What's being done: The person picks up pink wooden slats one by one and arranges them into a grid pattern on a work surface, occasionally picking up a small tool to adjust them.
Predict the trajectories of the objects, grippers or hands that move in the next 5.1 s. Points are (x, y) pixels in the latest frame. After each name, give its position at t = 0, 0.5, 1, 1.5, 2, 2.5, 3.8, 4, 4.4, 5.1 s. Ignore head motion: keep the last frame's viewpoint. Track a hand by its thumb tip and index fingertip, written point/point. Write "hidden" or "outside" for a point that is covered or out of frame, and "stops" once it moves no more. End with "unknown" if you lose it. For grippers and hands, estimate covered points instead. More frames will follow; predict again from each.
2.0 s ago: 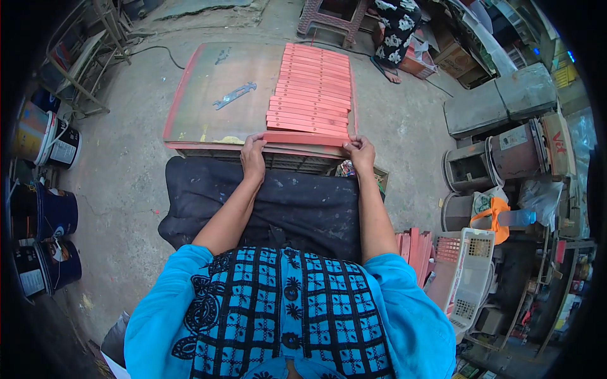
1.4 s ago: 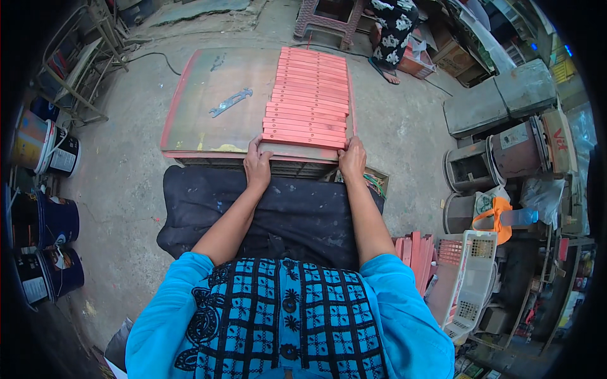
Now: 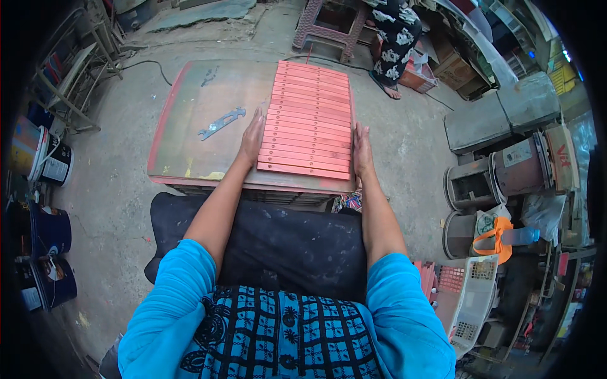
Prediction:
left hand: (253, 120)/(257, 111) (258, 130)/(259, 115) (253, 174)/(250, 143) (255, 172)/(252, 143) (260, 134)/(249, 116) (267, 124)/(259, 110) (229, 100)/(233, 99) (222, 104)/(224, 105) (206, 137)/(207, 125) (226, 154)/(219, 141)
right hand: (364, 125)/(350, 121) (355, 133)/(351, 125) (341, 181)/(349, 159) (342, 179)/(348, 160) (357, 149)/(359, 136) (328, 177)/(349, 138) (473, 285)/(486, 284) (459, 323)/(466, 325) (445, 332)/(446, 332) (456, 315)/(462, 313)

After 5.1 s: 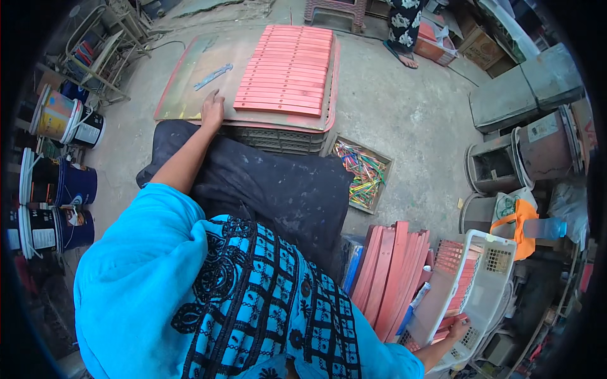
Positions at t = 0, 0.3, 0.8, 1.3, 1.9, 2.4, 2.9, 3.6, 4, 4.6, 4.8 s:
pink wooden slat: (450, 323) (486, 324) (243, 196) (240, 131) (273, 114) stops
left hand: (216, 100)/(214, 91) (248, 106)/(250, 84) (240, 182)/(251, 162) (216, 129)/(217, 119) (241, 120)/(240, 113) (239, 119)/(241, 113) (236, 119)/(240, 114) (209, 107)/(213, 101) (201, 101)/(206, 96) (202, 100)/(207, 94) (198, 102)/(202, 96)
right hand: (458, 316)/(466, 315) (516, 316)/(520, 314) (261, 173)/(259, 171) (292, 155)/(297, 141) (315, 125)/(328, 114) (320, 126)/(330, 117) (323, 127)/(330, 118) (384, 190)/(385, 186) (368, 186)/(371, 182) (369, 178)/(371, 174) (364, 173)/(368, 173)

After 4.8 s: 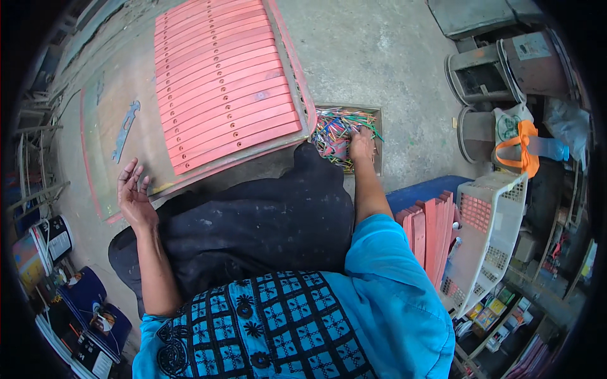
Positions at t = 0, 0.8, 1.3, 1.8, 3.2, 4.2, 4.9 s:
flat metal wrench: (125, 131) (125, 131) (125, 131) (126, 135) (298, 187) (287, 190) (266, 145)
thin dark stick: (365, 130) (378, 109) (170, 209) (99, 205) (181, 141) (218, 133) (232, 128)
left hand: (129, 176)/(130, 161) (130, 179)/(131, 160) (163, 205)/(167, 190) (103, 208)/(104, 207) (188, 147)/(194, 144) (224, 140)/(225, 139) (235, 138)/(235, 132)
right hand: (356, 136)/(359, 132) (414, 101)/(411, 98) (147, 168)/(151, 163) (109, 134)/(107, 129) (294, 206)/(293, 204) (301, 213)/(294, 207) (307, 181)/(293, 184)

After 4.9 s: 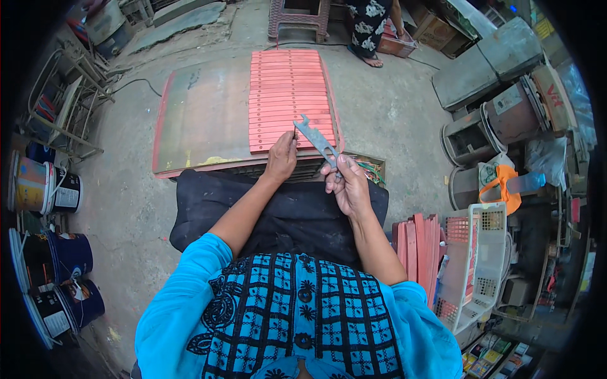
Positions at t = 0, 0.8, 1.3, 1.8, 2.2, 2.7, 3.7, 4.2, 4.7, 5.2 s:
flat metal wrench: (318, 143) (304, 120) (304, 130) (314, 116) (307, 125) (310, 123) (319, 128) stops
left hand: (294, 142)/(295, 138) (293, 142)/(295, 139) (295, 145)/(297, 136) (296, 144)/(298, 138) (298, 145)/(300, 138) (296, 144)/(299, 138) (239, 142)/(232, 131) (218, 138)/(215, 133) (214, 142)/(210, 138) (213, 148)/(209, 143)
right hand: (343, 155)/(333, 159) (334, 121)/(332, 128) (337, 127)/(334, 133) (343, 116)/(343, 123) (340, 120)/(339, 128) (349, 116)/(348, 122) (325, 139)/(325, 141) (431, 195)/(440, 188) (357, 189)/(357, 187) (370, 189)/(373, 182)

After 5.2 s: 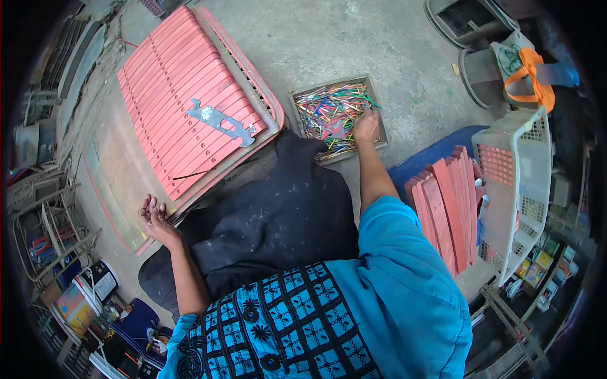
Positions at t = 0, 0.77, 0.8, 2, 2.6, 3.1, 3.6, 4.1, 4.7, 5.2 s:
flat metal wrench: (221, 122) (221, 122) (221, 122) (221, 122) (220, 110) (228, 116) (227, 116) (216, 113) (65, 128) (66, 113)
thin yellow stick: (366, 107) (350, 84) (345, 84) hidden (84, 223) (80, 170) (83, 131) (81, 129) (82, 119) (80, 119)
left hand: (151, 206)/(146, 200) (158, 202)/(151, 193) (156, 204)/(149, 195) (132, 260)/(134, 258) (82, 224)/(82, 220) (78, 137)/(79, 133) (86, 128)/(87, 126) (85, 127)/(85, 126) (84, 123)/(86, 121) (84, 122)/(86, 120)
right hand: (363, 120)/(363, 109) (380, 74)/(378, 70) (378, 74)/(375, 69) (245, 91)/(246, 77) (248, 115)/(259, 100) (256, 119)/(264, 110) (258, 122)/(267, 119) (251, 93)/(258, 104) (69, 99)/(75, 102) (73, 94)/(75, 96)

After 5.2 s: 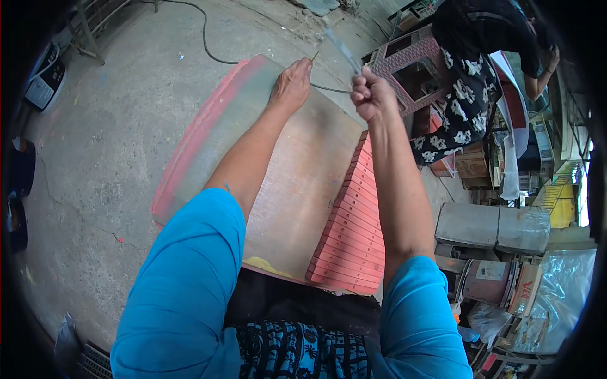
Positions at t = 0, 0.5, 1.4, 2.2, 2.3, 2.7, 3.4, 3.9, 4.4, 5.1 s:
flat metal wrench: (345, 53) (358, 73) (374, 69) (371, 72) (346, 60) (467, 193) (368, 270) stops
left hand: (309, 67)/(308, 66) (311, 68)/(309, 66) (312, 69)/(310, 68) (313, 68)/(312, 68) (315, 69)/(314, 68) (296, 70)/(288, 55) (176, 148)/(178, 130) (277, 211)/(277, 188) (327, 216)/(325, 190) (338, 226)/(333, 195)
right hand: (366, 68)/(363, 73) (358, 66)/(356, 74) (366, 63)/(364, 68) (367, 64)/(365, 72) (374, 64)/(372, 72) (463, 215)/(456, 214) (370, 278)/(368, 275) (388, 314)/(389, 307) (389, 259)/(384, 243) (394, 261)/(388, 242)

